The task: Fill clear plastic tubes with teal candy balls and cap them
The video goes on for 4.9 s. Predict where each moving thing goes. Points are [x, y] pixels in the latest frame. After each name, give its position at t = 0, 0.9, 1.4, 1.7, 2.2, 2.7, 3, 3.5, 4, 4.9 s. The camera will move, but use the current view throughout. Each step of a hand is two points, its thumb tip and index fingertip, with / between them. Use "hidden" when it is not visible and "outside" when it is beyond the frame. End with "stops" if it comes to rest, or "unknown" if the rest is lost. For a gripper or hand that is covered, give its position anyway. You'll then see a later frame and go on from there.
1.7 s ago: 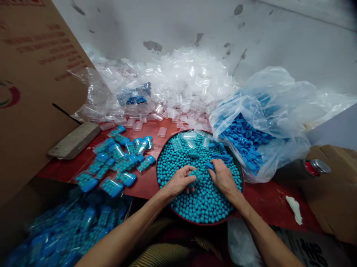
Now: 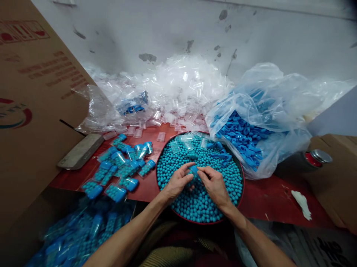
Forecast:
clear tube of teal candy: [192, 178] [190, 175] [192, 184] [191, 183] [166, 166] hidden hidden hidden hidden hidden
blue plastic cap: [194, 171] [192, 168] [191, 172] [195, 172] [170, 160] hidden hidden hidden hidden hidden
bunch of capped candy tubes: [119, 168] [119, 168] [119, 168] [119, 168] [119, 168] [119, 173] [119, 175] [89, 214] hidden hidden
left hand: [195, 175]/[196, 165] [195, 174]/[194, 161] [198, 172]/[196, 171] [184, 161]/[199, 165] [170, 163]/[172, 155] unknown
right hand: [200, 173]/[195, 169] [191, 183]/[192, 162] [188, 190]/[191, 165] [188, 196]/[193, 163] [193, 189]/[192, 168] [150, 172]/[138, 156] [147, 163]/[141, 152] [111, 203]/[99, 198] [127, 168]/[132, 154] [102, 193]/[109, 181]

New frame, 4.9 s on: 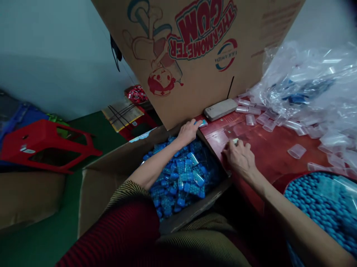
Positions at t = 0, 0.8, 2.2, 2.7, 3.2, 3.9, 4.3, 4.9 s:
left hand: [198, 131]/[202, 123] [203, 175]/[206, 169] unknown
right hand: [222, 150]/[229, 145] [245, 197]/[237, 182] outside outside unknown

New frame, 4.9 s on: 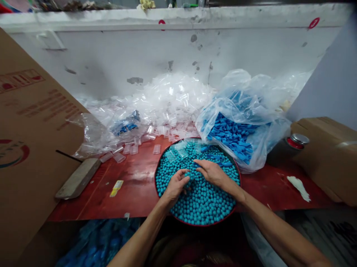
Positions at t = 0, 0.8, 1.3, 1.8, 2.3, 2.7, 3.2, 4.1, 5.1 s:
clear tube of teal candy: [187, 177] [187, 176] [187, 177] [187, 178] [186, 183] [188, 178] [188, 171] [193, 184] [135, 182]
blue plastic cap: hidden [197, 171] [197, 176] [189, 172] [189, 176] [190, 173] [188, 166] [192, 172] [139, 176]
right hand: [197, 170]/[193, 162] [204, 174]/[195, 168] [203, 176]/[197, 174] [195, 173]/[190, 173] [194, 177]/[192, 180] [198, 170]/[193, 162] [188, 185]/[186, 160] [192, 192]/[192, 168] [187, 175]/[183, 166]

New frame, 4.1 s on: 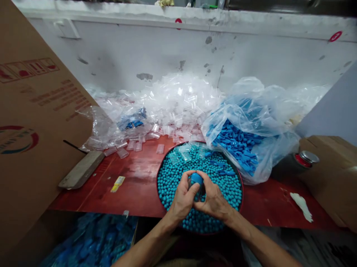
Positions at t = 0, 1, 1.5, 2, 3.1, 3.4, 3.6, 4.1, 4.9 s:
clear tube of teal candy: [197, 191] [137, 180] [127, 176] stops
blue plastic cap: [196, 179] [141, 174] [128, 169] stops
clear tube of teal candy: hidden hidden hidden [190, 166] [190, 171] [189, 170] [187, 172] [195, 182] [195, 187]
left hand: [200, 184]/[198, 175] [143, 176]/[142, 170] [175, 161]/[174, 154] [186, 168]/[188, 160] [196, 170]/[196, 167] [190, 165]/[191, 161] [191, 168]/[189, 159] [198, 176]/[198, 180] [197, 182]/[196, 180]
right hand: [195, 199]/[196, 174] [190, 180]/[187, 170] [187, 164]/[188, 156] [196, 171]/[195, 168] [201, 176]/[203, 173] [201, 173]/[203, 172] [201, 174]/[203, 172] [199, 183]/[197, 175] [214, 175]/[215, 172]

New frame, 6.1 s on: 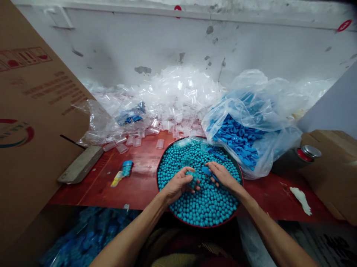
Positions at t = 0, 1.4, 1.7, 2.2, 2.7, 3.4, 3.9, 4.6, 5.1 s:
clear tube of teal candy: [193, 180] [191, 179] [194, 183] [193, 191] [134, 172] [135, 164] stops
blue plastic cap: [206, 171] [194, 172] [193, 173] [191, 179] [137, 166] [137, 158] stops
empty clear plastic tube: hidden hidden hidden hidden hidden hidden hidden [194, 164] [196, 171]
left hand: [194, 175]/[195, 172] [196, 178]/[193, 165] [199, 179]/[197, 167] [196, 180]/[196, 176] [138, 164]/[135, 158] [185, 147]/[185, 135] [182, 165]/[187, 157] [183, 168]/[184, 164] [193, 149]/[190, 142]
right hand: [208, 165]/[204, 166] [198, 178]/[195, 167] [192, 196]/[193, 167] [186, 197]/[191, 173] [200, 157]/[199, 148] [195, 147]/[192, 144] [196, 162]/[189, 155] [202, 168]/[197, 163] [202, 149]/[197, 139]

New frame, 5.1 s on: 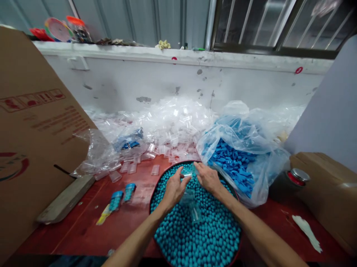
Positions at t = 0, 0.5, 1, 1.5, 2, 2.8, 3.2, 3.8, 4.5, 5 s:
empty clear plastic tube: [195, 214] [195, 214] [195, 214] [193, 213] [195, 216] [195, 211] [196, 209] [185, 210] [190, 218] [192, 223]
empty clear plastic tube: [187, 173] [184, 178] [184, 198] [182, 223] [173, 204] [179, 215] [179, 213] [183, 208] [188, 220] [190, 225]
empty clear plastic tube: [188, 199] [188, 199] [188, 199] [183, 207] [181, 204] [190, 210] [190, 207] [188, 210] [193, 218] [195, 223]
left hand: [189, 177]/[185, 169] [190, 177]/[190, 183] [181, 183]/[180, 189] [186, 229]/[184, 216] [178, 208]/[175, 200] [184, 226]/[180, 208] [185, 220]/[181, 205] [195, 222]/[184, 190] [191, 233]/[191, 202] [197, 236]/[194, 209]
right hand: [198, 175]/[193, 165] [187, 195]/[182, 187] [186, 200]/[191, 193] [185, 199]/[183, 199] [180, 194]/[181, 191] [194, 207]/[189, 206] [197, 195]/[192, 194] [190, 207]/[184, 187] [194, 204]/[189, 193] [194, 200]/[191, 191]

